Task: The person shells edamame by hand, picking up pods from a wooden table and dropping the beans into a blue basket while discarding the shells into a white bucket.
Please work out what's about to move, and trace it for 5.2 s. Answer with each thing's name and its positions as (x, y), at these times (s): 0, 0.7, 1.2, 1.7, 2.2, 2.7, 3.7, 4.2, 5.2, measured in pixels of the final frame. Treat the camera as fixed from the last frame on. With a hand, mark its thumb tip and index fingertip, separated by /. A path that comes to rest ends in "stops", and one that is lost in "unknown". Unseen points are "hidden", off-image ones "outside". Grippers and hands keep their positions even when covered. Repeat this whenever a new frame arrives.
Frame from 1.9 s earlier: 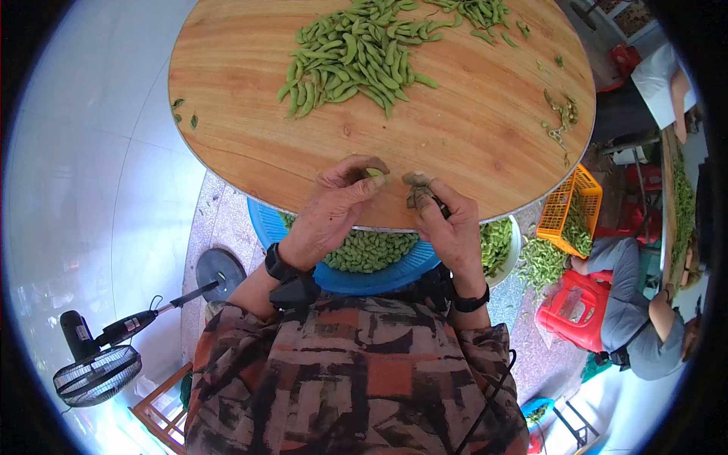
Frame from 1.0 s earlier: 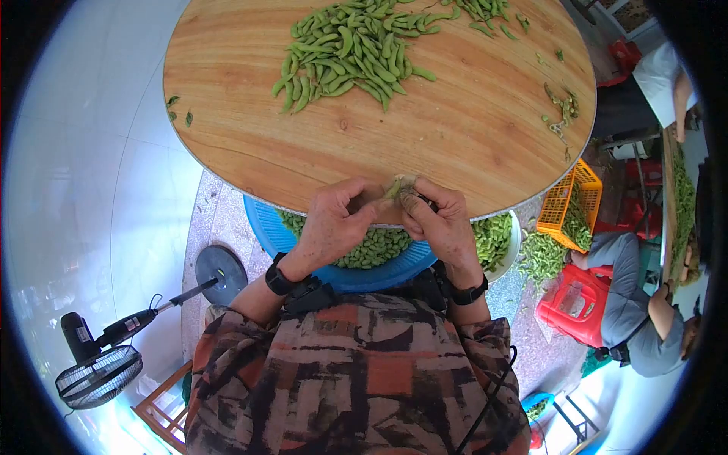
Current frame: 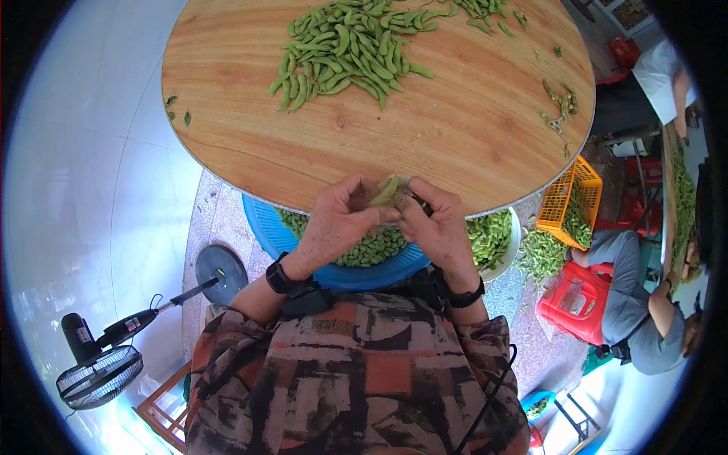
small black shelling tool: (423, 206) (409, 211) (412, 210) (537, 239) (491, 193) (423, 185) (420, 205) (465, 214) (534, 230)
green edamame pod: hidden hidden hidden hidden (363, 116) (390, 169) (386, 187) (381, 168) hidden
left hand: (389, 207)/(386, 200) (372, 188)/(373, 205) (369, 193)/(386, 179) (337, 125)/(346, 111) (355, 126)/(349, 115) (386, 178)/(379, 171) (382, 189)/(390, 183) (377, 174)/(397, 166) (355, 101)/(366, 84)
right hand: (400, 199)/(387, 189) (393, 200)/(392, 197) (397, 193)/(394, 179) (523, 242)/(515, 227) (473, 185)/(464, 165) (400, 180)/(390, 181) (402, 200)/(398, 192) (387, 197)/(385, 171) (523, 223)/(518, 205)

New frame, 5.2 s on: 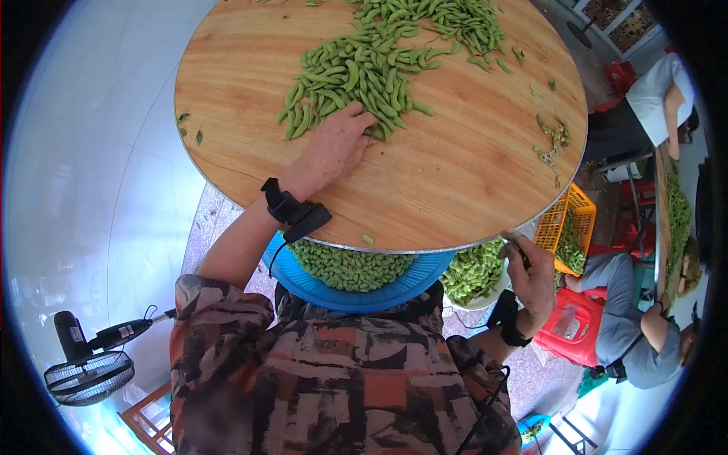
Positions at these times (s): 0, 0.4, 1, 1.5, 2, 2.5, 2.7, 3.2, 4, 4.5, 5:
small black shelling tool: (523, 257) (432, 212) (430, 216) (421, 226) (396, 239) (413, 231) (425, 228) (520, 269) (455, 234) (414, 209) (416, 218)
green edamame pod: (373, 132) (395, 185) (395, 214) (391, 211) (377, 209) (385, 206) (389, 211) hidden hidden hidden hidden
green edamame pod: hidden hidden hidden hidden hidden hidden hidden hidden (342, 137) (384, 186) (390, 207)
left hand: (362, 136)/(372, 121) (385, 196)/(387, 195) (386, 211)/(389, 214) (378, 205)/(386, 215) (373, 203)/(395, 198) (382, 210)/(402, 209) (376, 217)/(395, 210) (381, 247)/(391, 229) (336, 147)/(338, 135) (368, 196)/(364, 192) (367, 202)/(376, 212)
right hand: (513, 251)/(508, 235) (412, 206)/(400, 193) (410, 215)/(396, 206) (402, 219)/(397, 208) (389, 222)/(386, 206) (401, 215)/(397, 201) (406, 219)/(399, 207) (506, 268)/(499, 256) (439, 228)/(431, 217) (394, 199)/(382, 204) (407, 212)/(397, 213)

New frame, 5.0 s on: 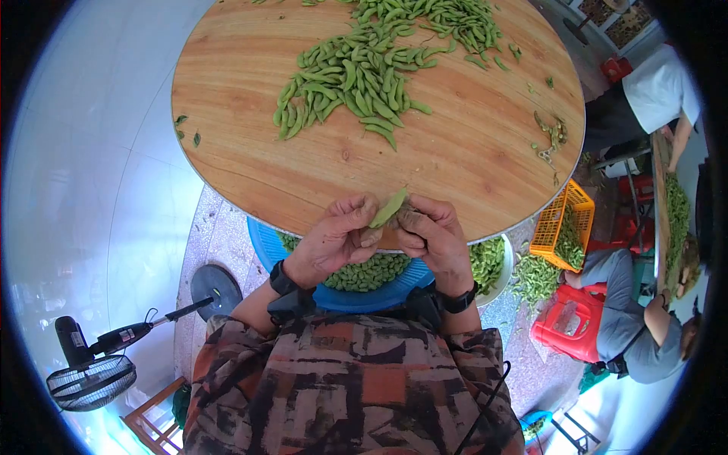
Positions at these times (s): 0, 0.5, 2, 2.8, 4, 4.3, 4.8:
small black shelling tool: (415, 217) (417, 226) (496, 251) (457, 213) (427, 224) (412, 227) (519, 268)
green edamame pod: (389, 207) (388, 209) (461, 246) hidden hidden hidden hidden
green edamame pod: (383, 134) (383, 134) (383, 134) (407, 172) (397, 205) (382, 204) hidden
left hand: (366, 203)/(376, 212) (380, 208)/(386, 202) (393, 270)/(401, 267) (393, 181)/(396, 174) (385, 218)/(393, 198) (372, 215)/(388, 192) (362, 195)/(379, 179)
right hand: (406, 212)/(397, 213) (404, 220)/(401, 213) (475, 249)/(463, 234) (436, 199)/(426, 184) (404, 220)/(400, 222) (399, 216)/(396, 211) (507, 269)/(497, 254)

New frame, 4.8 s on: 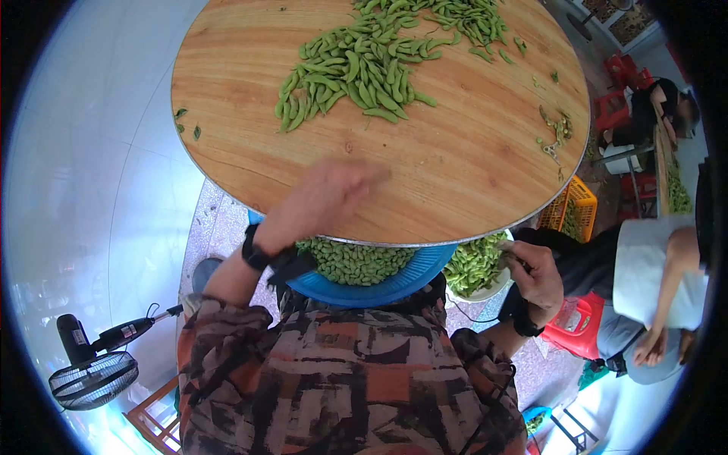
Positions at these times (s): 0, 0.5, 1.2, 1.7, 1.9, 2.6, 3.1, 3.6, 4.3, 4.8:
small black shelling tool: (523, 264) (491, 211) (438, 203) (430, 218) (427, 218) (473, 208) (533, 255) (526, 239) (507, 230) (485, 209)
green edamame pod: (382, 114) (404, 133) (408, 189) (406, 198) (403, 196) (449, 195) hidden hidden hidden hidden
left hand: (366, 188)/(383, 172) (390, 137)/(394, 130) (391, 196)/(390, 200) (400, 198)/(392, 197) (394, 198)/(397, 195) (405, 220)/(421, 213) (434, 253)/(433, 245) (388, 166)/(399, 142) (350, 125)/(349, 108) (384, 145)/(383, 136)
right hand: (511, 265)/(501, 250) (475, 198)/(466, 183) (419, 194)/(411, 203) (414, 212)/(415, 211) (412, 209)/(412, 205) (460, 203)/(449, 202) (521, 249)/(513, 238) (512, 233)/(503, 224) (491, 227)/(481, 218) (464, 204)/(452, 192)

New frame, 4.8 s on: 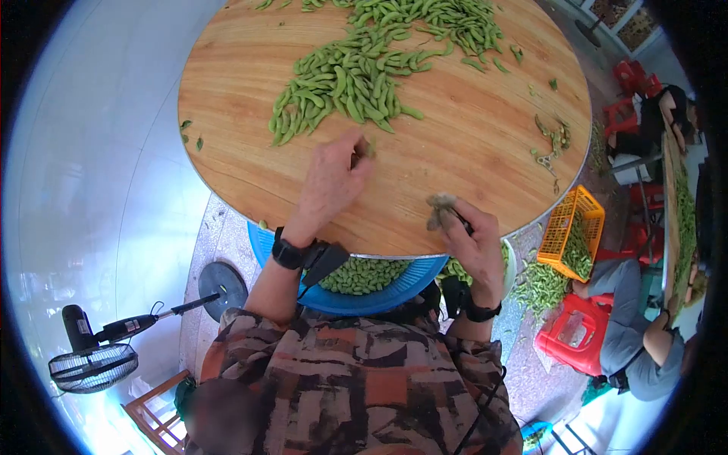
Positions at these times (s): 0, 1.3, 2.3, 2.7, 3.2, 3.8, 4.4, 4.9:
small black shelling tool: (464, 223) (449, 219) (418, 224) (406, 236) (391, 250) (450, 247) (510, 270) (506, 272)
green edamame pod: (369, 150) (418, 220) (377, 217) (358, 223) (373, 222) (412, 235) hidden hidden
left hand: (365, 159)/(362, 151) (405, 232)/(407, 226) (370, 211)/(378, 227) (352, 216)/(374, 209) (364, 220)/(379, 209) (364, 278)/(381, 273) (314, 220)/(321, 197) (289, 152)/(285, 133)
right hand: (442, 218)/(431, 205) (431, 219)/(418, 208) (396, 217)/(387, 224) (375, 237)/(370, 224) (384, 232)/(382, 222) (430, 241)/(423, 226) (494, 266)/(484, 248) (491, 268)/(482, 258)

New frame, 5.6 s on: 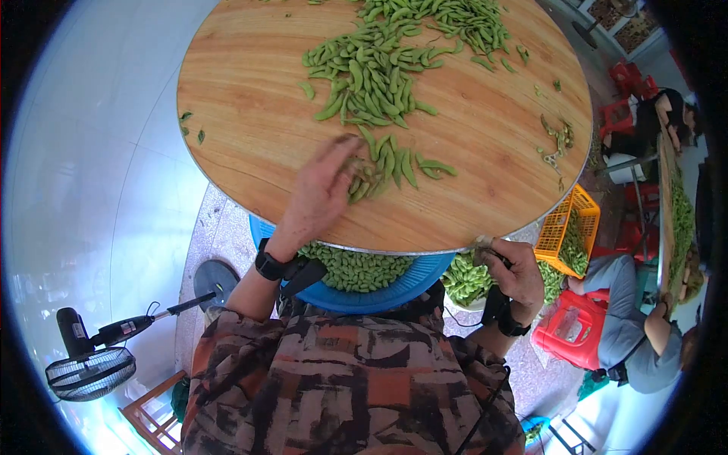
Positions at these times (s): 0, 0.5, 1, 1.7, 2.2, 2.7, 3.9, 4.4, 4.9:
small black shelling tool: (502, 258) (486, 254) (448, 234) (509, 244) (434, 218) (446, 217) (443, 217) (428, 223) (433, 214)
green edamame pod: hidden hidden hidden (354, 192) (402, 198) (416, 201) (409, 200) (408, 196) (405, 192)
left hand: (352, 170)/(359, 141) (357, 173)/(364, 157) (411, 216)/(418, 206) (355, 194)/(351, 181) (385, 209)/(383, 200) (411, 212)/(408, 204) (393, 201)/(407, 191) (397, 189)/(410, 173) (384, 190)/(398, 181)
right hand: (487, 259)/(482, 255) (468, 250)/(461, 238) (423, 227)/(423, 204) (496, 232)/(492, 218) (412, 211)/(397, 199) (423, 214)/(413, 204) (419, 215)/(412, 205) (417, 204)/(416, 184) (413, 197)/(400, 185)

